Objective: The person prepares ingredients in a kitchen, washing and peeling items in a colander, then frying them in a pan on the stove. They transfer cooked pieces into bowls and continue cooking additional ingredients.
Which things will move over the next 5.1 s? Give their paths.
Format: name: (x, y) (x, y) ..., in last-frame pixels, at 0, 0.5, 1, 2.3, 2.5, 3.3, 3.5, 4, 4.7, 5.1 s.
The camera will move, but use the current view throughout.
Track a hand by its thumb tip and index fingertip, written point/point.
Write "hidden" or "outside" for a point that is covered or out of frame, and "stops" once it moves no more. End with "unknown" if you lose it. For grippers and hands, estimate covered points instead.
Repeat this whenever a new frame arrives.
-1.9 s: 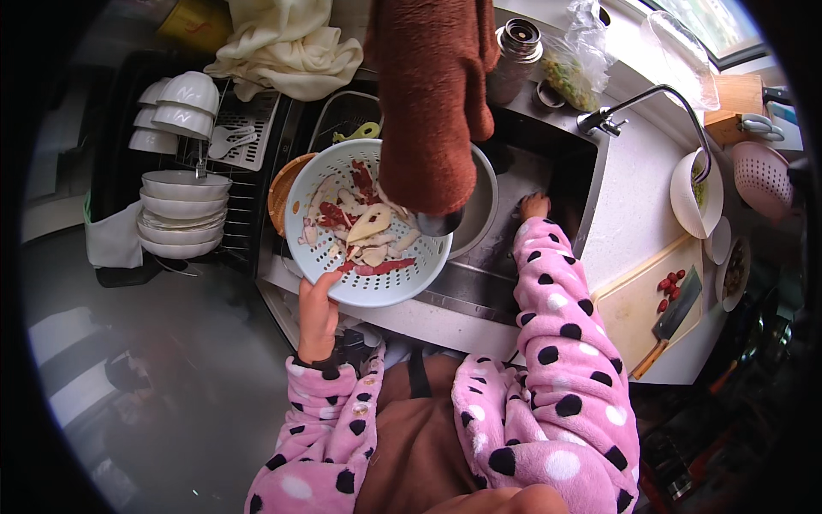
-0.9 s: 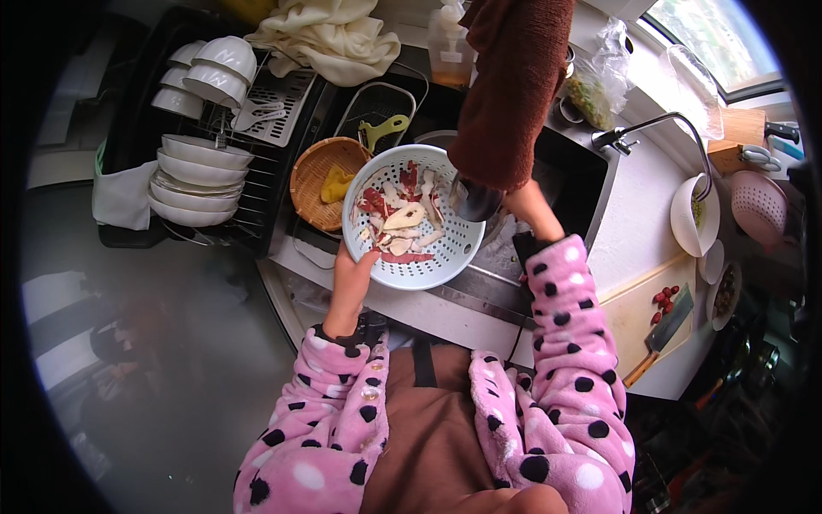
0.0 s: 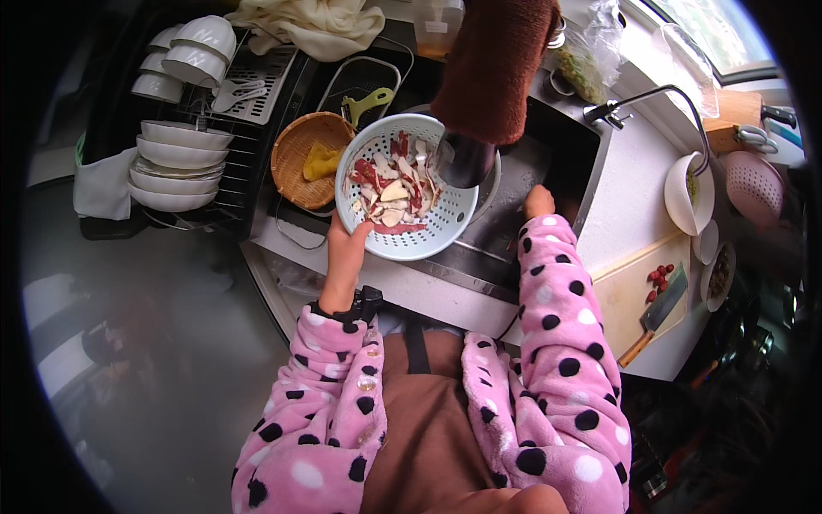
light blue colander: (406, 188) (408, 199) (425, 187) (408, 183) (403, 187) (411, 186) (415, 185) (470, 166) (328, 157) (328, 157)
woven bamboo basket: (311, 161) (311, 161) (311, 161) (311, 161) (311, 161) (311, 161) (311, 161) (300, 165) (274, 172) (351, 178)
yellow cloth: (321, 161) (321, 161) (321, 161) (321, 161) (321, 161) (321, 161) (321, 161) (325, 166) (316, 168) (376, 173)
left hand: (369, 225)/(357, 200) (371, 236)/(360, 212) (391, 221)/(379, 198) (378, 220)/(367, 196) (375, 225)/(363, 200) (382, 220)/(372, 197) (388, 218)/(382, 199) (291, 194)/(286, 196) (271, 214)/(266, 206) (327, 218)/(315, 205)
right hand: (533, 196)/(532, 198) (526, 202)/(533, 199) (516, 168)/(521, 148) (519, 234)/(522, 231) (511, 244)/(514, 241) (490, 177)/(492, 181) (481, 197)/(483, 196) (522, 195)/(521, 196) (387, 173)/(410, 145) (402, 191)/(405, 182)

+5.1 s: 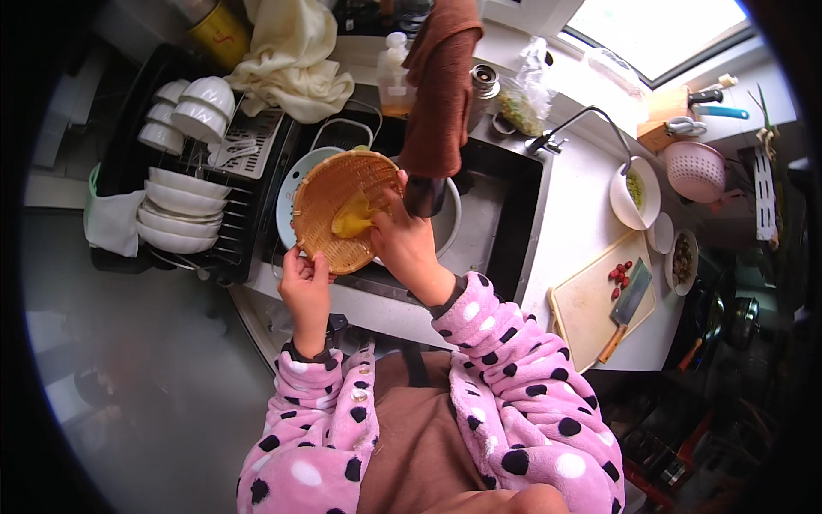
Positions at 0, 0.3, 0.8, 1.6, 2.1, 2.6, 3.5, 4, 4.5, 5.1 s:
woven bamboo basket: (344, 212) (371, 223) (405, 237) (563, 169) (633, 82) (643, 60) (557, 73) (608, 48) (612, 89) (612, 89)
yellow cloth: (356, 215) (422, 242) (634, 82) (607, 78) (607, 78) (607, 78) (617, 54) (611, 69) (606, 84) (606, 84)
left hand: (319, 253)/(308, 243) (340, 253)/(336, 246) (368, 261)/(365, 256) (375, 241)/(382, 240) (352, 293)/(359, 291) (587, 210)/(564, 164) (545, 86)/(520, 74) (589, 172)/(568, 135) (385, 280)/(387, 273) (369, 275)/(372, 271)
right hand: (379, 226)/(381, 219) (445, 249)/(446, 239) (639, 97)/(648, 95) (583, 233)/(590, 223) (632, 100)/(637, 91) (663, 87)/(659, 79) (621, 65)/(618, 58) (618, 92)/(620, 82) (644, 134)/(649, 120) (514, 185)/(524, 171)

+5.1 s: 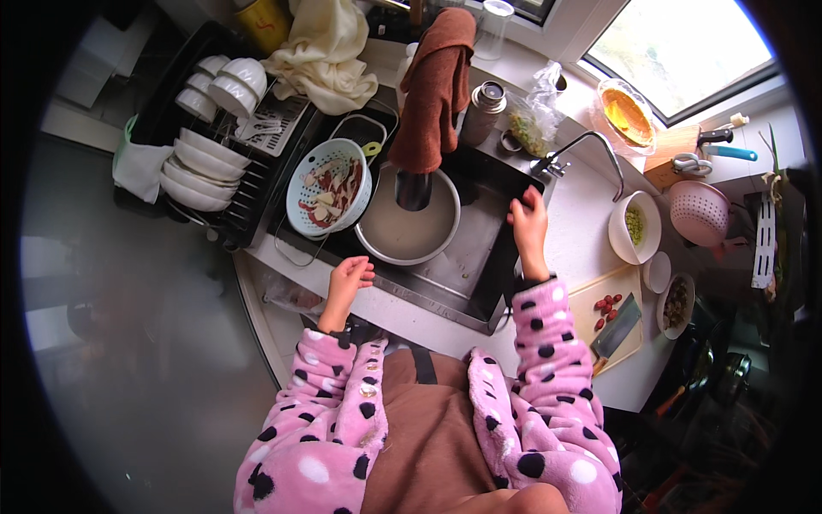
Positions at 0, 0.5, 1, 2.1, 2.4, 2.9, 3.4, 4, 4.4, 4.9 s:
clear plastic bag of green vegetables: (533, 118) (542, 121) (558, 104) (587, 448) (611, 480) outside outside outside outside outside
left hand: (363, 262)/(367, 259) (364, 265)/(369, 261) (419, 260)/(423, 253) (562, 413)/(564, 412) (602, 461)/(605, 455) outside outside outside outside outside
right hand: (514, 199)/(526, 188) (555, 100)/(569, 105) (608, 78)/(606, 75) (578, 421)/(612, 400) (587, 460)/(588, 449) outside/(593, 510) outside outside outside outside

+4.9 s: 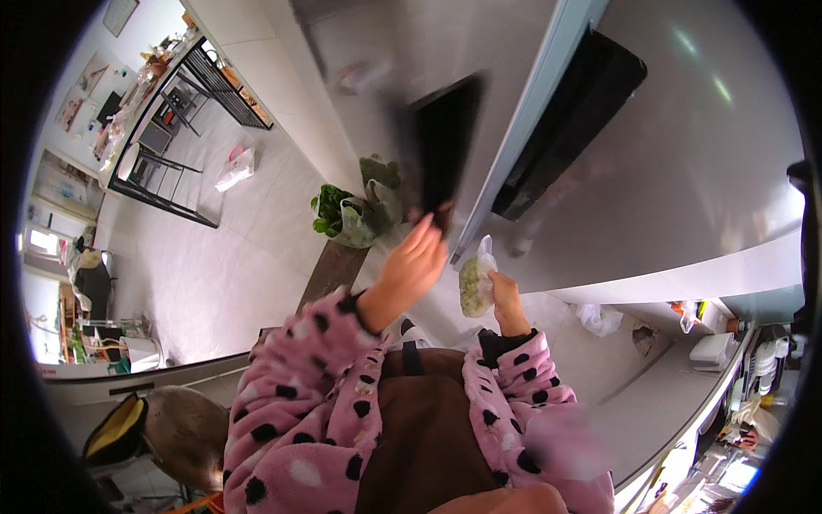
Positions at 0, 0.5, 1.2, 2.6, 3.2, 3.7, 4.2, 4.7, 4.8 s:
clear plastic bag of green vegetables: (477, 281) (456, 249) hidden hidden hidden hidden hidden hidden hidden
gray refrigerator door: (430, 109) (147, 252) (138, 457) hidden hidden hidden hidden hidden hidden
left hand: (443, 256)/(438, 245) (308, 370)/(278, 359) (289, 490)/(261, 489) outside (675, 501)/(675, 500) (669, 511)/(670, 510) outside outside outside
right hand: (490, 274)/(483, 274) (472, 237)/(465, 239) (554, 155)/(544, 148) outside outside outside outside outside outside

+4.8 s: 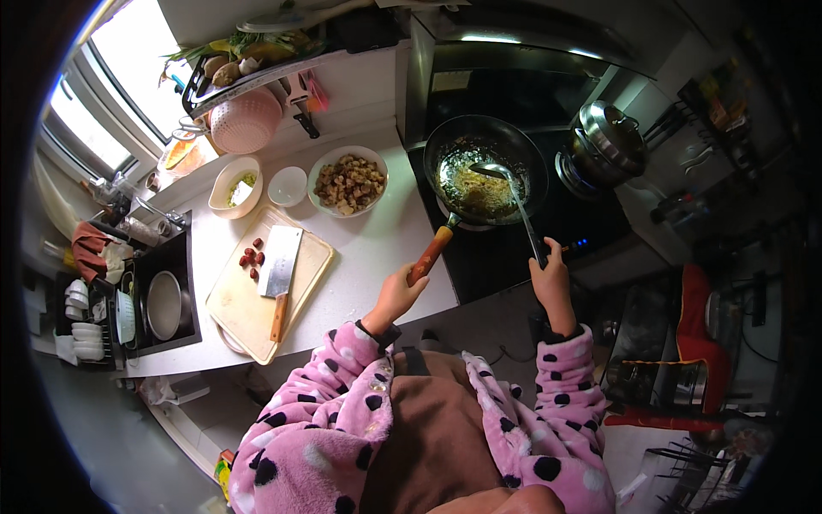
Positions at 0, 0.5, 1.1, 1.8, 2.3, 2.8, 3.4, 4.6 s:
metal slotted ladle: (514, 197) (508, 231) (511, 199) (501, 239) (509, 242) (524, 214) (487, 247) (531, 219)
black wok with wooden handle: (485, 171) (483, 177) (480, 183) (480, 193) (483, 198) stops
left hand: (427, 280)/(417, 266) (428, 292)/(420, 275) (416, 320)/(411, 294) (414, 328)/(409, 306) (411, 333)/(407, 311) (412, 340)/(407, 319) stops
right hand: (534, 260)/(548, 238) (528, 291)/(541, 272) (515, 238)/(515, 240) (534, 303)/(544, 280) (531, 301)/(543, 281) (523, 259)/(528, 253) (520, 301)/(527, 282) (534, 271)/(533, 270)

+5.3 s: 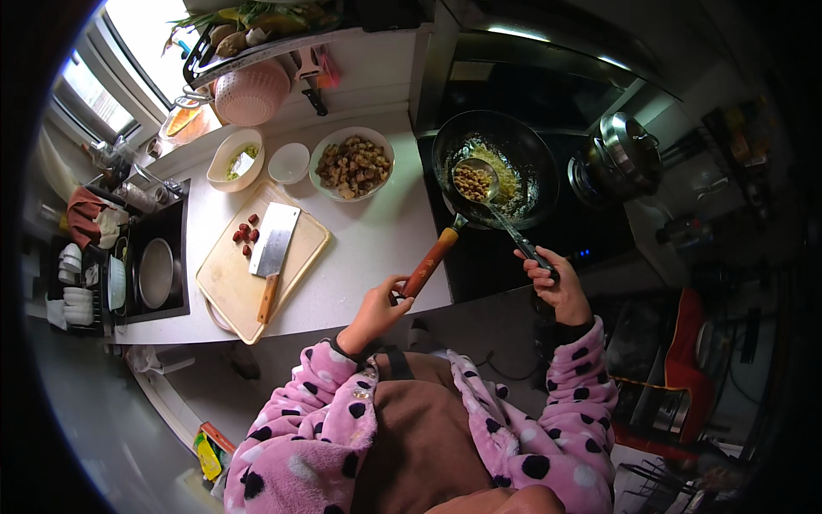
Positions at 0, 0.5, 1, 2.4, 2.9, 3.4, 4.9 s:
metal slotted ladle: (493, 206) (525, 189) (539, 181) (477, 202) (488, 204) (496, 214) (503, 187)
small white bowl: (289, 163) (289, 163) (289, 163) (289, 163) (289, 163) (292, 165) (456, 176)
left hand: (411, 301)/(408, 278) (410, 298)/(405, 280) (407, 296)/(404, 278) (409, 300)/(410, 288) (366, 248)/(369, 246) (294, 180)/(298, 186) (436, 187)/(436, 186)
right hand: (539, 246)/(519, 252) (550, 247)/(544, 250) (542, 236)/(554, 221) (523, 249)/(507, 254) (528, 254)/(511, 257) (531, 266)/(514, 266) (527, 299)/(530, 285)

